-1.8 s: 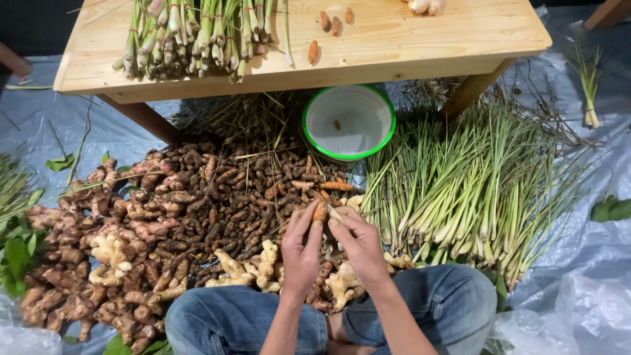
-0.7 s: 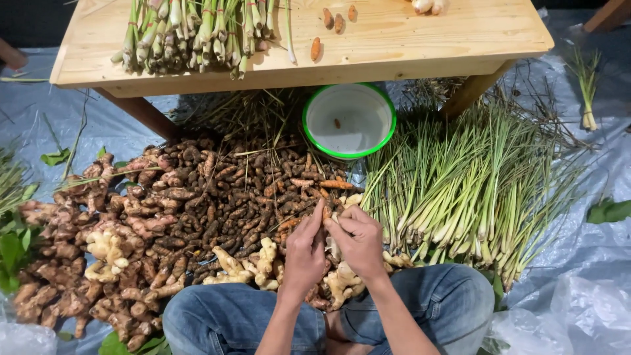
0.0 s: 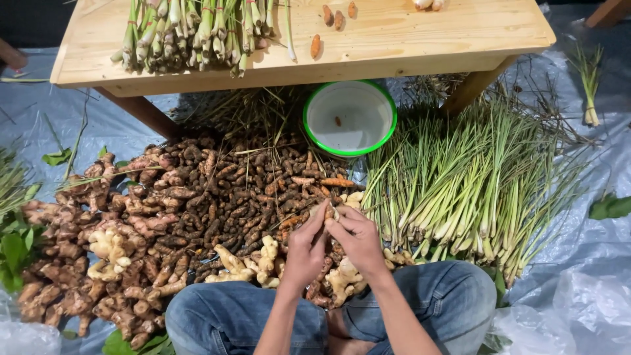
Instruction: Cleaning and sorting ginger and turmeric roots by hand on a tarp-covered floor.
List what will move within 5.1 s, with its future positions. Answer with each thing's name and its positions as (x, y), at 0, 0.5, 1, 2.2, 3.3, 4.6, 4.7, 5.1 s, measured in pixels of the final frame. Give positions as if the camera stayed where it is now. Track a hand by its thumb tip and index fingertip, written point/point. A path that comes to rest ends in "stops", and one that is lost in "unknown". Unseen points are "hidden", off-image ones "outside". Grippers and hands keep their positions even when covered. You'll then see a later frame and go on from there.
small orange turmeric root: (329, 214) (326, 211) (322, 212) (328, 213) (318, 217) (319, 224) stops
stained beige cloth: (335, 214) (333, 210) (331, 208) (341, 213) (332, 215) (327, 224) (326, 224) (333, 228)
left hand: (326, 228)/(329, 199) (320, 230)/(321, 195) (324, 227)/(321, 196) (328, 230)/(323, 197) (320, 221)/(322, 204) (316, 216)/(324, 212) (313, 213)/(322, 211) (313, 219)/(326, 214)
right hand: (324, 221)/(320, 228) (322, 220)/(329, 238) (328, 218)/(325, 220) (331, 219)/(333, 229) (322, 229)/(321, 221) (321, 234)/(320, 245) (323, 229)/(323, 235) (331, 226)/(330, 237)

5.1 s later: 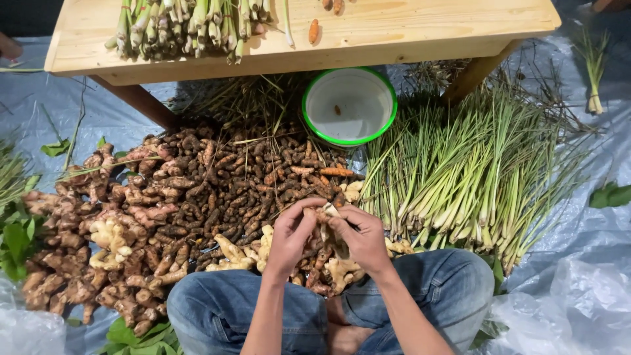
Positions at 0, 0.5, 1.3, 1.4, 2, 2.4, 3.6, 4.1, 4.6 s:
left hand: (312, 210)/(325, 205) (315, 207)/(323, 214) (309, 206)/(317, 216) (307, 207)/(317, 219) (304, 202)/(313, 219) (308, 207)/(320, 198) (308, 209)/(334, 213) (311, 211)/(323, 212) (312, 212)/(321, 213)
right hand: (329, 217)/(328, 228) (326, 217)/(332, 227) (321, 223)/(327, 231) (326, 219)/(324, 224) (326, 222)/(330, 231) (328, 219)/(325, 226) (330, 222)/(337, 227) (347, 209)/(346, 224) (328, 214)/(327, 225)

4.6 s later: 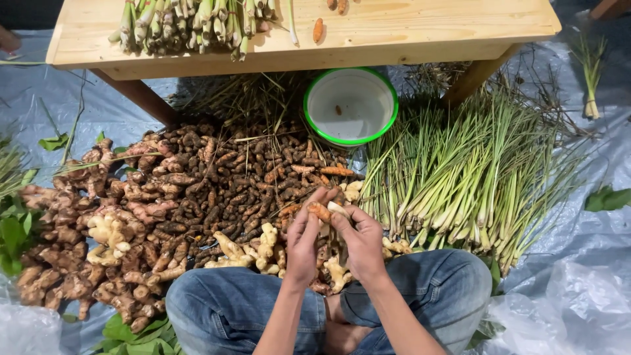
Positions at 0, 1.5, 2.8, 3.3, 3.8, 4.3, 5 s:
small orange turmeric root: (319, 211) (310, 207) (323, 210) (318, 211) (324, 213) (328, 200) (328, 116)
stained beige cloth: (337, 219) (334, 240) (337, 205) (342, 214) (333, 225) (343, 213) (346, 129)
left hand: (315, 210)/(324, 212) (301, 201)/(321, 197) (331, 221)/(325, 195) (321, 218)/(324, 196) (314, 208)/(327, 212) (320, 196)/(337, 191) (321, 120)/(329, 115)
right hand: (331, 212)/(330, 223) (335, 213)/(330, 223) (330, 212)/(326, 199) (350, 203)/(340, 201) (326, 216)/(337, 226) (333, 198)/(341, 205) (332, 115)/(335, 116)

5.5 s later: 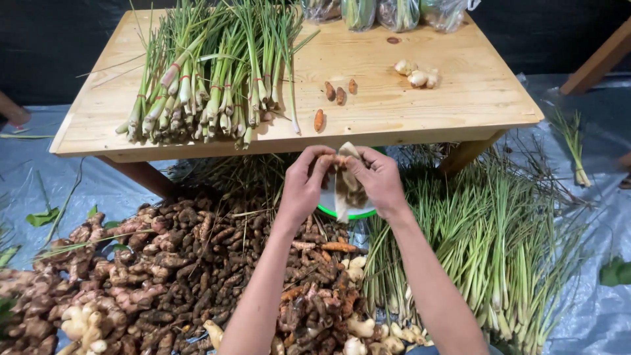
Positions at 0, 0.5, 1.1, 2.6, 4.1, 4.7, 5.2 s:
small orange turmeric root: (335, 159) (336, 123) (332, 119) (320, 114) stops
stained beige cloth: (346, 179) (337, 163) (325, 161) (323, 276) (258, 273) (266, 272) (264, 277)
left hand: (328, 157)/(335, 152) (313, 133)/(314, 119) (326, 177)/(312, 146) (324, 266)/(327, 267) (232, 266)/(243, 255) (243, 265)/(253, 255) (240, 268)/(250, 257)
right hand: (344, 156)/(341, 156) (341, 127)/(346, 132) (326, 124)/(342, 124) (337, 261)/(334, 255) (335, 242)/(336, 235) (345, 245)/(343, 227) (318, 242)/(323, 236)

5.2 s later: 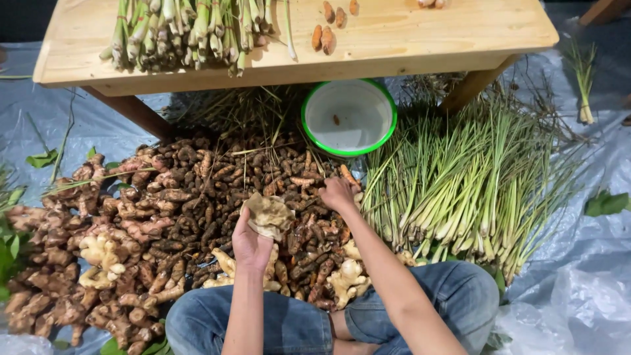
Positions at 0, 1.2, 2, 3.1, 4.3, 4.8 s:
stained beige cloth: (267, 215) (294, 222) (306, 244) (326, 252) (320, 235) (319, 234)
slender orange turmeric root: hidden (309, 213) (305, 220) (288, 224) (305, 230) (306, 231)
left hand: (244, 206)/(253, 197) (284, 212)/(301, 207) (293, 220)/(306, 214) (277, 217)/(292, 207) (301, 235)/(295, 208) (309, 238)/(309, 219)
right hand: (320, 190)/(324, 185) (312, 217)/(314, 202) (310, 232)/(308, 232) (317, 235)/(315, 202) (316, 219)/(307, 216) (321, 226)/(315, 224)

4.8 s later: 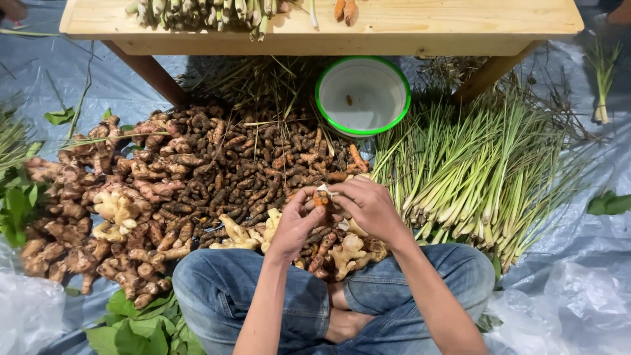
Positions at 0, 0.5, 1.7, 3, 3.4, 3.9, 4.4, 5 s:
stained beige cloth: (332, 202) (339, 206) (342, 212) (339, 217) (340, 223) (345, 211) (341, 219) (349, 214)
right hand: (335, 195)/(329, 193) (346, 192)/(330, 185) (339, 199)/(335, 197) (335, 205)/(332, 206) (345, 203)/(341, 204) (359, 204)/(343, 209) (349, 217)/(337, 192) (348, 203)/(342, 203)

